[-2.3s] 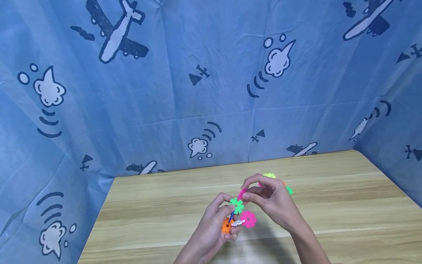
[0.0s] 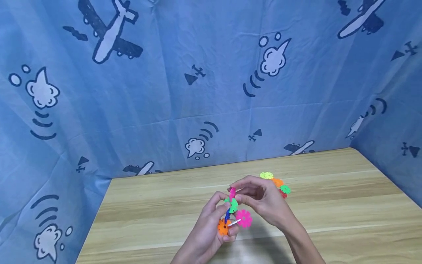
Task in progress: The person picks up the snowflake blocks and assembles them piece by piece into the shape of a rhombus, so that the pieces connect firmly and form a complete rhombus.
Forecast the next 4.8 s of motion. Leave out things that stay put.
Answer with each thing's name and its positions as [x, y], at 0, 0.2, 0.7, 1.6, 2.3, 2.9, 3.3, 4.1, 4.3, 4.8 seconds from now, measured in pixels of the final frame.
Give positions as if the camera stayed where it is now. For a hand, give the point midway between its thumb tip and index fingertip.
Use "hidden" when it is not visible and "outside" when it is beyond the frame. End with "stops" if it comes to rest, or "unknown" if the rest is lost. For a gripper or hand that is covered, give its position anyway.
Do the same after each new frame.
multicolored snowflake block assembly: [231, 218] [228, 213] [229, 209] [231, 212] [227, 211] stops
pink snowflake block: [232, 194] [226, 190] [224, 188] [225, 189] [221, 189] [219, 188] stops
teal snowflake block: hidden hidden hidden [271, 199] [263, 199] [258, 191] [256, 190] [248, 193] [246, 193] [243, 196]
left hand: [239, 203] [235, 201] [231, 200] [242, 201] [242, 204] [241, 206] [239, 206] [241, 203] [242, 206] [242, 208]
right hand: [240, 194] [243, 187] [263, 183] [275, 201] [267, 197] [264, 191] [262, 192] [254, 194] [253, 195] [248, 197]

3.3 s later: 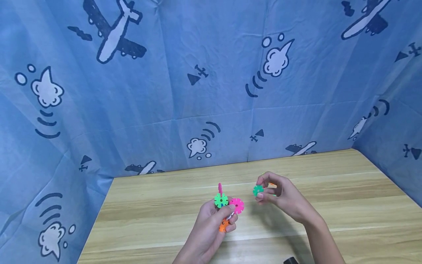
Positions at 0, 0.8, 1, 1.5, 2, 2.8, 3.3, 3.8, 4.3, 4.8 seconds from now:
teal snowflake block: [258, 191] [250, 194] [249, 193] [245, 196] [243, 198] [241, 200] [239, 203] [241, 209] [238, 206] [237, 196]
right hand: [264, 192] [256, 194] [255, 195] [250, 198] [247, 199] [244, 201] [245, 202] [246, 207] [242, 205] [252, 189]

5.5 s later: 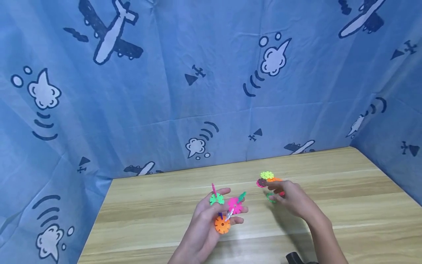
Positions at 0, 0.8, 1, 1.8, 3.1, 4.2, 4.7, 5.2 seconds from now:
multicolored snowflake block assembly: [224, 211] [228, 220] stops
pink snowflake block: [214, 189] [221, 198] [221, 198] [226, 196] [234, 199] [236, 202] [235, 200] [231, 198]
teal snowflake block: [242, 197] [242, 204] [242, 204] [246, 208] [250, 217] [250, 221] [252, 220] [249, 217]
light green snowflake block: [270, 197] [263, 201] [263, 202] [258, 193] [245, 188] [240, 196] [238, 193] [232, 191]
left hand: [237, 197] [237, 194] [239, 195] [245, 201] [247, 202] [249, 204] [247, 204] [243, 202]
right hand: [273, 192] [268, 202] [269, 204] [265, 191] [253, 189] [248, 194] [249, 186] [264, 182]

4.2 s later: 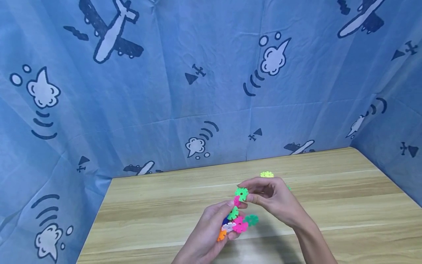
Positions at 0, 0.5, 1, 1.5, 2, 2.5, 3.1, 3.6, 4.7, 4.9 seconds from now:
pink snowflake block: [237, 201] [236, 199] [231, 197] [231, 196] [231, 197] [228, 196] [228, 197] [227, 197] [224, 195] [224, 195]
teal snowflake block: [251, 220] [253, 218] [250, 216] [248, 213] [249, 214] [249, 211] [248, 211] [248, 211] [245, 207] [245, 207]
light green snowflake block: [241, 194] [239, 191] [233, 189] [233, 188] [233, 189] [230, 188] [230, 188] [229, 188] [226, 185] [226, 186]
red snowflake block: hidden hidden hidden hidden [281, 197] [279, 199] [280, 200] [278, 192] [264, 189] [262, 190]
green snowflake block: [286, 189] [286, 189] [286, 189] [286, 189] [286, 193] [283, 197] [285, 199] hidden hidden hidden
right hand: [248, 193] [250, 185] [264, 181] [283, 187] [287, 200] [286, 201] [287, 203] [282, 196] [270, 190] [270, 191]

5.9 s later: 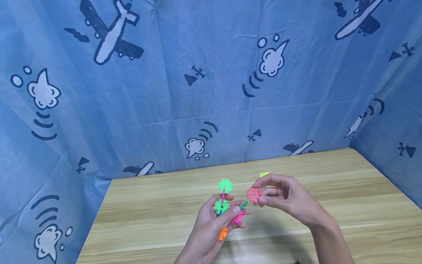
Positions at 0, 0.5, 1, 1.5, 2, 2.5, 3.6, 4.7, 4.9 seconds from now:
multicolored snowflake block assembly: [227, 219] [226, 219] [225, 219] [224, 219] [222, 216] [223, 217] [226, 219] [232, 226] [232, 227]
pink snowflake block: [223, 195] [223, 195] [222, 196] [221, 196] [216, 193] [217, 194] [219, 195] [230, 203] [232, 203]
teal snowflake block: [243, 205] [243, 206] [242, 207] [241, 207] [238, 201] [239, 202] [244, 206] [249, 215] [251, 216]
light green snowflake block: [225, 186] [225, 185] [224, 186] [223, 187] [216, 185] [217, 184] [218, 186] [232, 194] [233, 195]
red snowflake block: [254, 195] [250, 199] [249, 200] [246, 202] [243, 193] [243, 193] [250, 199] [257, 210] [258, 212]
green snowflake block: hidden hidden hidden hidden hidden [293, 202] [284, 198] [265, 188] [260, 189]
left hand: [243, 203] [244, 202] [244, 203] [241, 203] [239, 198] [241, 198] [232, 189] [245, 198] [247, 198]
right hand: [264, 194] [260, 198] [258, 200] [254, 202] [272, 189] [290, 201] [288, 199] [269, 189] [265, 189]

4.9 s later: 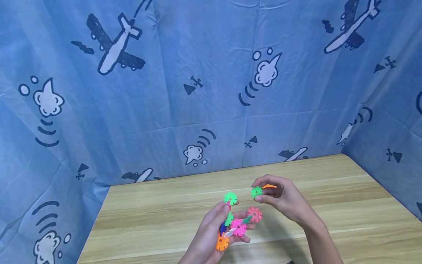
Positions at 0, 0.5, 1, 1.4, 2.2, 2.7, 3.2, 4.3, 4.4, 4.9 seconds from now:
multicolored snowflake block assembly: [229, 230] [231, 232] [233, 234] [233, 235] [230, 234] [228, 233] [222, 225] [217, 205] stops
pink snowflake block: [229, 207] [230, 209] [232, 210] [233, 210] [230, 209] [230, 208] [219, 203] [209, 191] [209, 191] [210, 194]
teal snowflake block: [247, 219] [249, 222] [252, 225] [252, 226] [249, 225] [248, 224] [239, 211] [225, 192] stops
light green snowflake block: [230, 199] [233, 201] [235, 202] [236, 203] [234, 203] [232, 202] [220, 196] [206, 184] [206, 184] [212, 188]
red snowflake block: [254, 215] [257, 218] [259, 221] [260, 222] [257, 221] [256, 220] [244, 204] [226, 185] [226, 185] [229, 188]
green snowflake block: [256, 193] [251, 193] [247, 196] [245, 197] [242, 197] [240, 197] [227, 190] [210, 179] [209, 180] [213, 180]
left hand: [244, 202] [246, 204] [249, 207] [249, 207] [248, 208] [245, 206] [232, 199] [220, 184] stops
right hand: [260, 193] [256, 192] [252, 196] [250, 197] [246, 198] [244, 198] [257, 182] [261, 187] [260, 188] [260, 184]

